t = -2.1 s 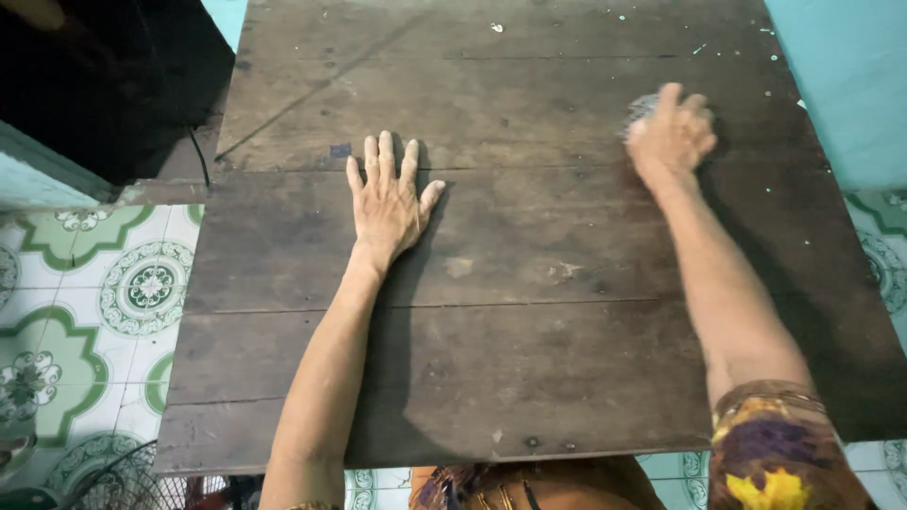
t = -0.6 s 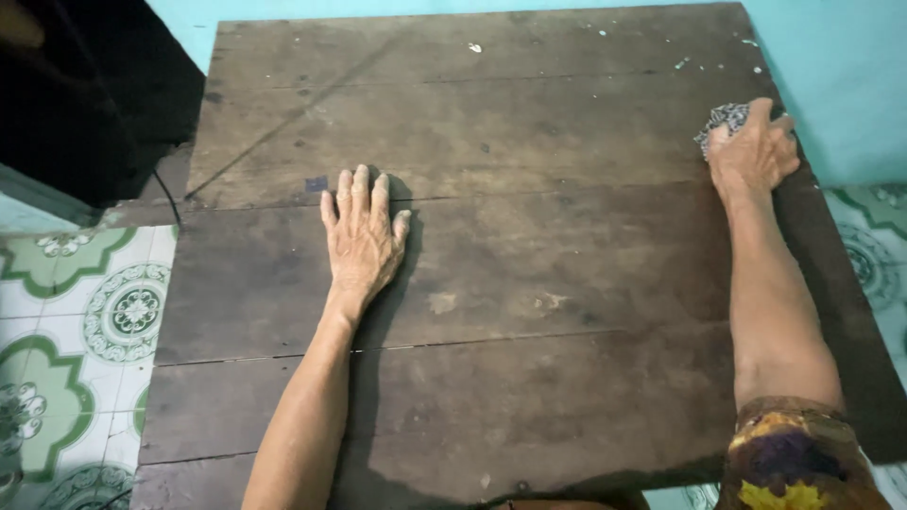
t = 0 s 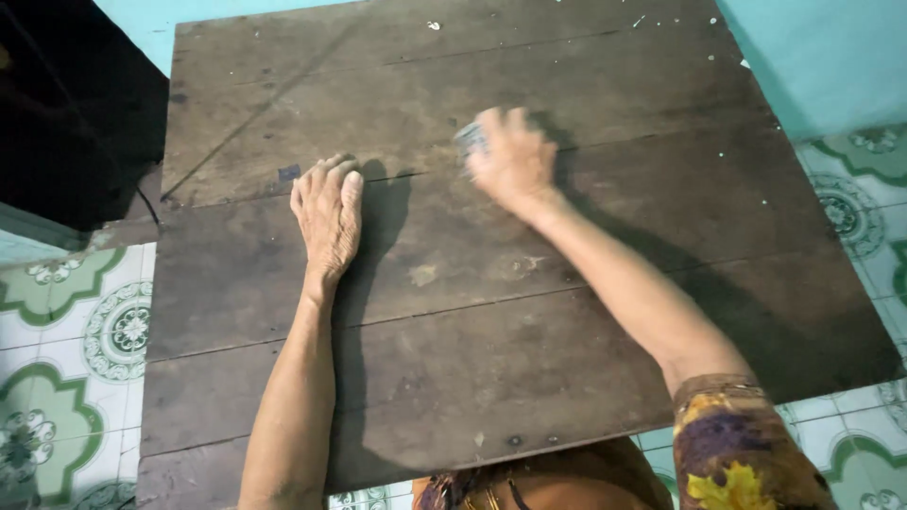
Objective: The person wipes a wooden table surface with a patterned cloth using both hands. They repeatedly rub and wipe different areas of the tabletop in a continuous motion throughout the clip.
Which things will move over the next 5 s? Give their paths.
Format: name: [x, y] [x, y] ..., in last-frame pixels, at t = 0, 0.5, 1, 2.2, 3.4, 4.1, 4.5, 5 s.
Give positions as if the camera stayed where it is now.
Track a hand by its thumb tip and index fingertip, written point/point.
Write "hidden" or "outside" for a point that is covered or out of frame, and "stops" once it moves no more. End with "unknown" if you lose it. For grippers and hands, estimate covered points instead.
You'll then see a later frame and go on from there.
black-and-white patterned cloth: [479, 142] [485, 255] [580, 115] [554, 241] [717, 104] [737, 186] [742, 94] [612, 43]
left hand: [359, 177]/[359, 161] [353, 177]/[355, 170] [370, 185]/[360, 164] [470, 158]/[449, 127] stops
right hand: [478, 154]/[490, 115] [488, 268]/[477, 233] [578, 127]/[597, 91] [556, 249]/[551, 213] [714, 105]/[746, 83] [731, 187]/[760, 162] [742, 95]/[772, 80] [610, 47]/[631, 24]

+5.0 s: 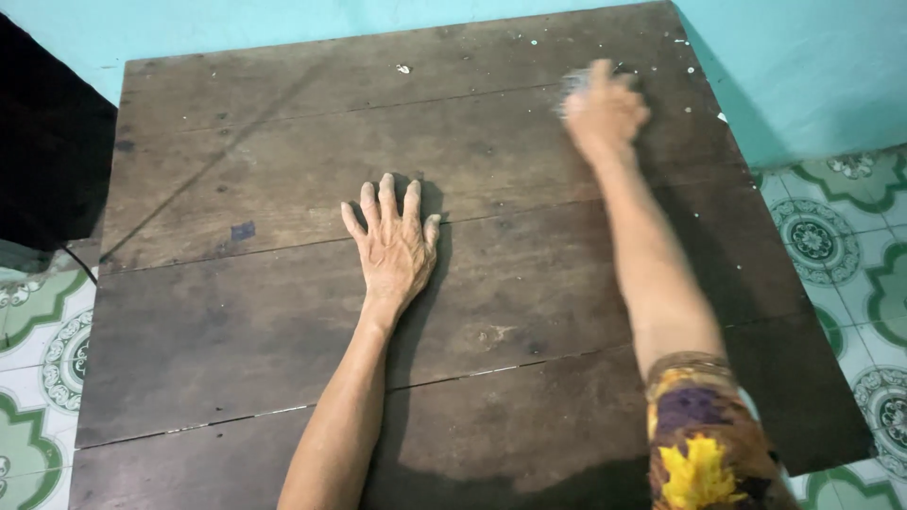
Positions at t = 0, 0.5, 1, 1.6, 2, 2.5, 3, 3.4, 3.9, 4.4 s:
black-and-white patterned cloth: [580, 91] [427, 146] [673, 137] [471, 203] [723, 213] [842, 385] [809, 340] [743, 180] [635, 98] [395, 153]
left hand: [437, 219]/[412, 182] [435, 224]/[411, 190] [436, 223]/[410, 192] [427, 229]/[413, 193] [426, 228]/[414, 192] [426, 219]/[415, 184] [426, 220]/[415, 185] [429, 229]/[415, 189] [429, 232]/[411, 192] [426, 233]/[407, 201]
right hand: [578, 95]/[598, 72] [426, 148]/[430, 111] [671, 139]/[698, 128] [470, 210]/[476, 170] [719, 210]/[749, 196] [843, 390]/[877, 371] [818, 343]/[848, 323] [740, 182]/[769, 174] [632, 102]/[660, 79] [395, 169]/[392, 135]

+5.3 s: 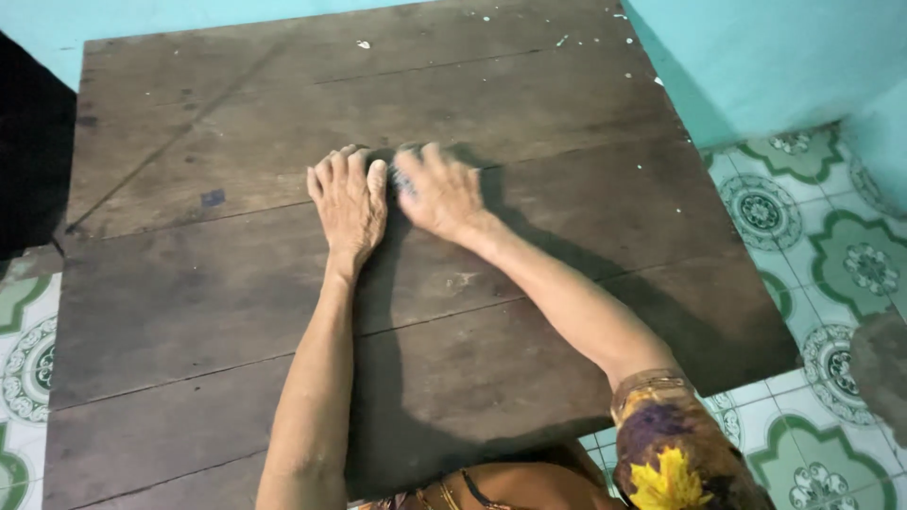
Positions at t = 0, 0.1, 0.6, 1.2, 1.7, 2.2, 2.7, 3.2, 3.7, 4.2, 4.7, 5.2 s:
black-and-white patterned cloth: [405, 173] [404, 175] [658, 147] [466, 245] [633, 256] [705, 265] [561, 376] [389, 213] [355, 211] [335, 182] [215, 129] [217, 127]
left hand: [385, 164]/[368, 155] [385, 165]/[369, 156] [390, 169]/[378, 156] [386, 167]/[381, 164] [393, 173]/[381, 159] [388, 178]/[380, 156] [389, 188]/[378, 159] [310, 188]/[308, 167] [326, 192]/[299, 154] [409, 167]/[369, 137] [275, 117]/[245, 85] [286, 119]/[249, 89]
right hand: [404, 194]/[400, 157] [400, 198]/[397, 157] [659, 147]/[681, 135] [465, 259]/[462, 226] [629, 267]/[643, 253] [702, 269]/[721, 244] [568, 388]/[557, 356] [371, 210]/[367, 176] [328, 170]/[303, 142] [385, 154]/[376, 117] [391, 149]/[389, 111] [394, 146]/[389, 107]

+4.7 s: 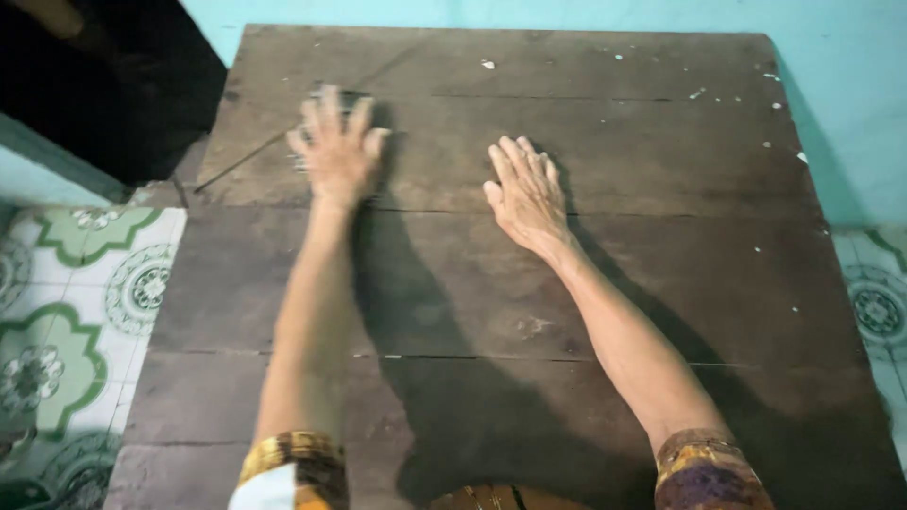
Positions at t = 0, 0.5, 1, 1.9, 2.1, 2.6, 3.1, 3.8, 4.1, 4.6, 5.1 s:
black-and-white patterned cloth: [326, 135] [329, 134] [379, 147] [392, 187] [476, 180] [447, 120] [256, 158] [506, 263] [283, 244] [453, 295] [329, 300]
left hand: [383, 132]/[362, 97] [393, 135]/[365, 102] [426, 159]/[420, 122] [443, 228]/[438, 188] [518, 228]/[527, 188] [487, 154]/[492, 114] [299, 161]/[283, 122] [554, 324]/[559, 276] [350, 263]/[334, 220] [520, 355]/[511, 301] [393, 333]/[379, 286]
right hand: [489, 188]/[496, 148] [493, 186]/[498, 146] [506, 179]/[506, 146] [504, 170]/[506, 143] [536, 153]/[528, 134] [525, 160]/[531, 136] [518, 170]/[516, 144] [521, 163]/[500, 159] [513, 172]/[508, 167] [510, 175]/[505, 167] [510, 184]/[505, 169]

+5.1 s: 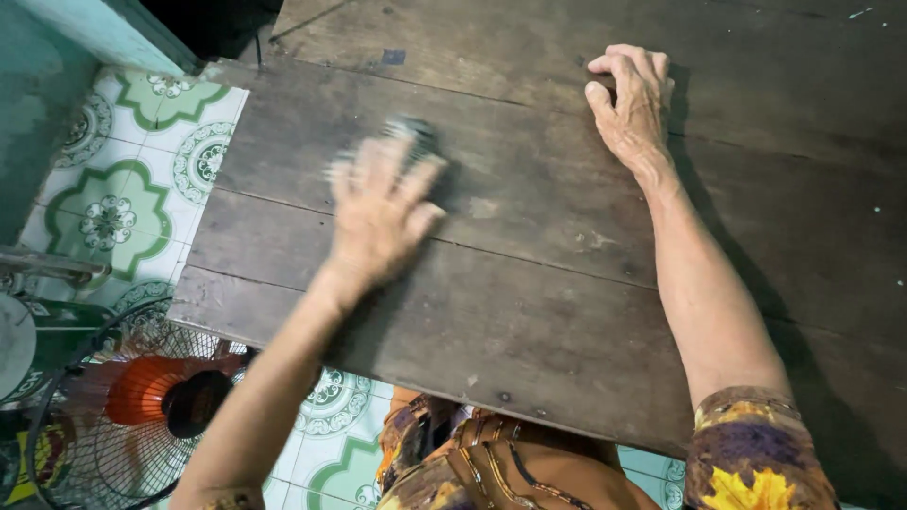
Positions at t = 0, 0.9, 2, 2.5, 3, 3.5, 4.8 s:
black-and-white patterned cloth: [385, 162] [572, 320] [324, 314] [263, 219] [293, 98] [229, 266] [339, 22]
left hand: [439, 211]/[436, 159] [593, 414]/[617, 359] [369, 340]/[359, 286] [316, 220]/[290, 175] [343, 99]/[324, 61] [268, 262]/[245, 222] [388, 15]/outside

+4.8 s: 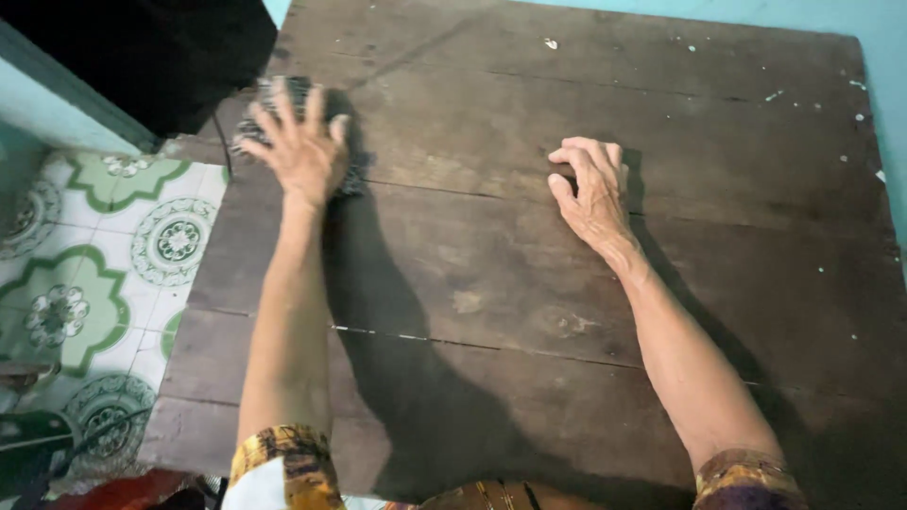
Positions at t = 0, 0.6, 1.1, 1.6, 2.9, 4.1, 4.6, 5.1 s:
black-and-white patterned cloth: [295, 130] [380, 109] [515, 241] [451, 204] [587, 128] [658, 120] [753, 159] [544, 180]
left hand: [341, 118]/[315, 85] [432, 116]/[417, 76] [529, 175]/[529, 131] [442, 155]/[434, 132] [478, 194]/[461, 145] [483, 195]/[472, 146] [484, 193]/[472, 146] [475, 185]/[465, 145]
right hand: [558, 179]/[555, 158] [561, 180]/[557, 160] [509, 207]/[517, 171] [432, 171]/[441, 145] [605, 113]/[597, 89] [668, 106]/[677, 79] [764, 156]/[781, 131] [545, 175]/[547, 144]

